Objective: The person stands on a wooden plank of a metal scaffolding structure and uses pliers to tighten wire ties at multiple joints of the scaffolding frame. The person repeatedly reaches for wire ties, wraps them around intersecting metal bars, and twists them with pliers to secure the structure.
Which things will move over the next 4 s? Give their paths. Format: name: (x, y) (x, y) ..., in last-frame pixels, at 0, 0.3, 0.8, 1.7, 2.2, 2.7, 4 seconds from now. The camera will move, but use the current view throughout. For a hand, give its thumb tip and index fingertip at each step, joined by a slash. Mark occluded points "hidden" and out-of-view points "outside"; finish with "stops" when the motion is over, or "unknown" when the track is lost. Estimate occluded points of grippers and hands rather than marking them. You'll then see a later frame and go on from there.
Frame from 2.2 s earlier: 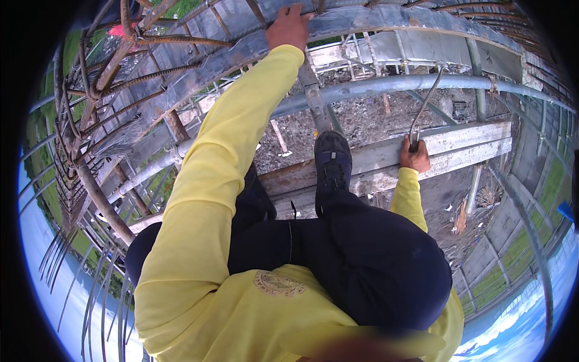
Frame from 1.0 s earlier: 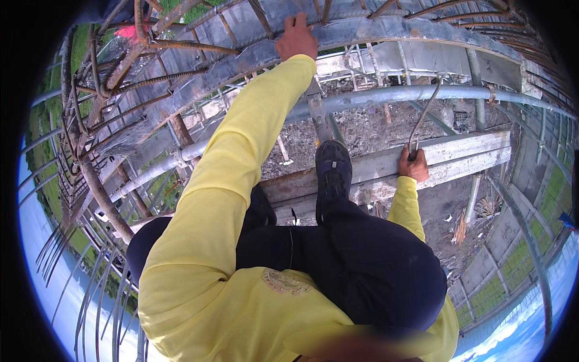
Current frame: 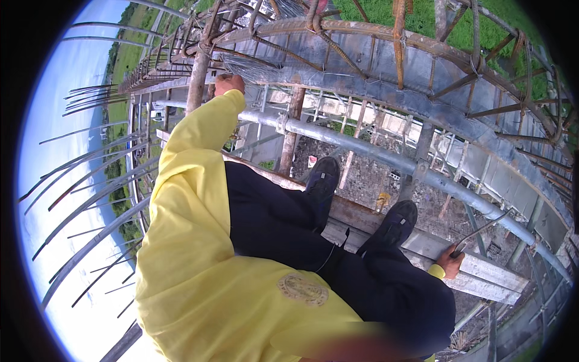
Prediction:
bent steel wire-twisting hook with loop handle: (470, 236) (471, 235) (471, 234) (483, 232) (436, 173) (452, 181) (449, 183)
thin tie wire: hidden hidden hidden (339, 175) (370, 217) hidden (407, 204)
left hand: (233, 78)/(230, 75) (223, 67)/(220, 65) (188, 78)/(185, 79) (390, 163)/(398, 162) (416, 186)/(423, 171) (394, 194)/(403, 183) (392, 204)/(394, 204)
right hand: (456, 242)/(455, 254) (456, 243)/(457, 253) (455, 243)/(455, 254) (465, 219)/(458, 218) (413, 192)/(411, 189) (422, 197)/(419, 199) (428, 203)/(428, 203)

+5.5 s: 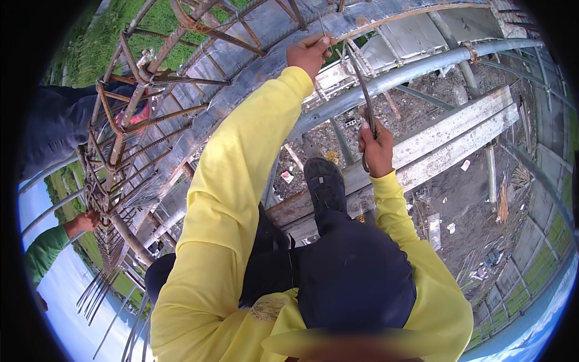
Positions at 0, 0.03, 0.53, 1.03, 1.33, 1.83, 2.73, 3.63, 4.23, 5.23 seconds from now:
bent steel wire-twisting hook with loop handle: (368, 104) (368, 102) (365, 101) (367, 91) (364, 86) (357, 93) (390, 75) (359, 102) (376, 82) (320, 95)
thin tie wire: (323, 31) (323, 25) (328, 34) (322, 20) (321, 17) (324, 20) (318, 23) (325, 23) (321, 21) (325, 26)
left hand: (325, 43)/(329, 42) (327, 35)/(330, 34) (318, 25)/(324, 28) (313, 19)/(317, 25) (308, 18)/(311, 24) (320, 19)/(323, 25) (312, 22)/(319, 30) (328, 25)/(331, 36) (329, 32)/(333, 40) (336, 31)/(338, 41)
right hand: (362, 122)/(358, 117) (361, 123)/(357, 117) (362, 116)/(353, 110) (366, 103)/(360, 101) (367, 95)/(357, 91) (366, 102)/(350, 100) (394, 81)/(389, 90) (369, 107)/(363, 112) (381, 91)/(371, 100) (339, 126)/(319, 118)

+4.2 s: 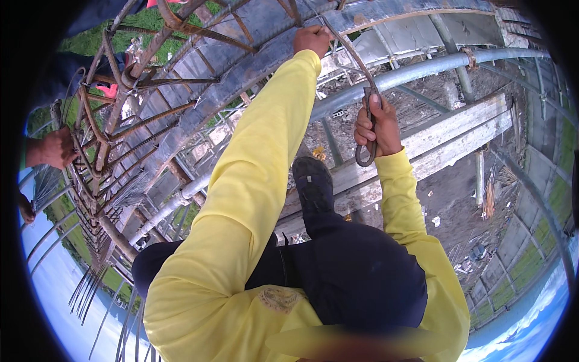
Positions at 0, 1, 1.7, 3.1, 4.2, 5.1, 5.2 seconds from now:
bent steel wire-twisting hook with loop handle: (372, 85) (313, 97) (372, 90) (386, 73) (412, 22) (400, 16) (393, 14)
left hand: (325, 28)/(328, 37) (333, 28)/(334, 38) (327, 29)/(336, 33) (286, 90)/(292, 89) (124, 58)/(110, 36) (122, 60)/(105, 37) (123, 57)/(103, 38)
right hand: (376, 94)/(365, 103) (331, 130)/(311, 120) (385, 112)/(387, 115) (394, 104)/(397, 92) (440, 28)/(442, 20) (429, 48)/(426, 47) (427, 40)/(424, 36)

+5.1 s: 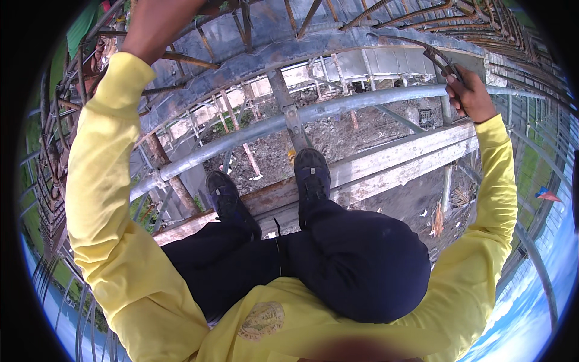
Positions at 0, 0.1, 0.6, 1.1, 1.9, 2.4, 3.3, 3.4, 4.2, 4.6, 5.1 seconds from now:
bent steel wire-twisting hook with loop handle: (431, 51) (426, 47) (413, 43) (410, 23) (410, 78) (399, 79) (289, 145) (281, 151) (284, 140) stops
left hand: outside outside outside outside outside outside (176, 162)/(180, 170) (159, 159)/(164, 168) (92, 167)/(90, 168) (71, 186)/(81, 180) (43, 244)/(50, 232)
right hand: (446, 79)/(441, 77) (446, 73)/(441, 69) (443, 54)/(440, 52) (436, 39)/(430, 28) (412, 107)/(412, 106) (387, 116)/(386, 116) (306, 172)/(310, 171) (304, 173)/(311, 173) (304, 169)/(313, 167) stops

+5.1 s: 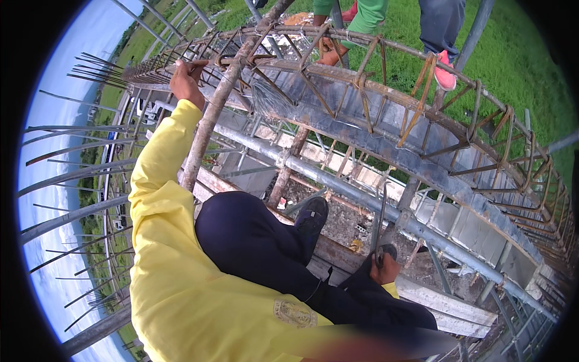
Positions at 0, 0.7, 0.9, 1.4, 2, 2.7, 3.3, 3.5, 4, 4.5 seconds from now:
bent steel wire-twisting hook with loop handle: (380, 224) (388, 209) (410, 216) (428, 242) (422, 239) (437, 259) (432, 260) (440, 255) (444, 286) (430, 261)
thin tie wire: hidden hidden (381, 233) (396, 253) (392, 244) (383, 204) (377, 203) (380, 202) (379, 208) (377, 225)
left hand: (178, 59)/(193, 66) (361, 241)/(362, 233) (371, 238)/(373, 230) (392, 254)/(386, 251) (380, 233)/(371, 234) (372, 190)/(363, 191) (368, 193)/(363, 189) (371, 193)/(366, 188) (371, 199)/(365, 199) (375, 218)/(368, 219)
right hand: (376, 258)/(380, 259) (378, 240)/(380, 235) (386, 242)/(384, 241) (404, 259)/(402, 259) (404, 268)/(403, 263) (445, 271)/(445, 266) (446, 269)/(446, 263) (450, 265)/(449, 259) (442, 301)/(446, 305) (415, 278)/(413, 282)

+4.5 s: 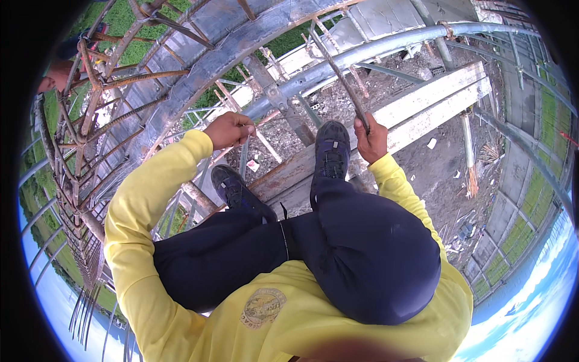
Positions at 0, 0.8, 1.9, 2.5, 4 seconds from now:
bent steel wire-twisting hook with loop handle: (348, 91) (304, 111) (367, 76) (390, 86) (408, 96)
thin tie wire: (263, 130) (281, 129) (317, 106) (340, 128) (367, 16)
left hand: (253, 130)/(251, 138) (268, 134)/(266, 135) (305, 112)/(304, 109) (332, 126)/(334, 134) (369, 24)/(366, 25)
right hand: (354, 118)/(358, 122) (312, 131)/(311, 126) (337, 97)/(333, 96) (366, 104)/(358, 100) (397, 108)/(395, 106)

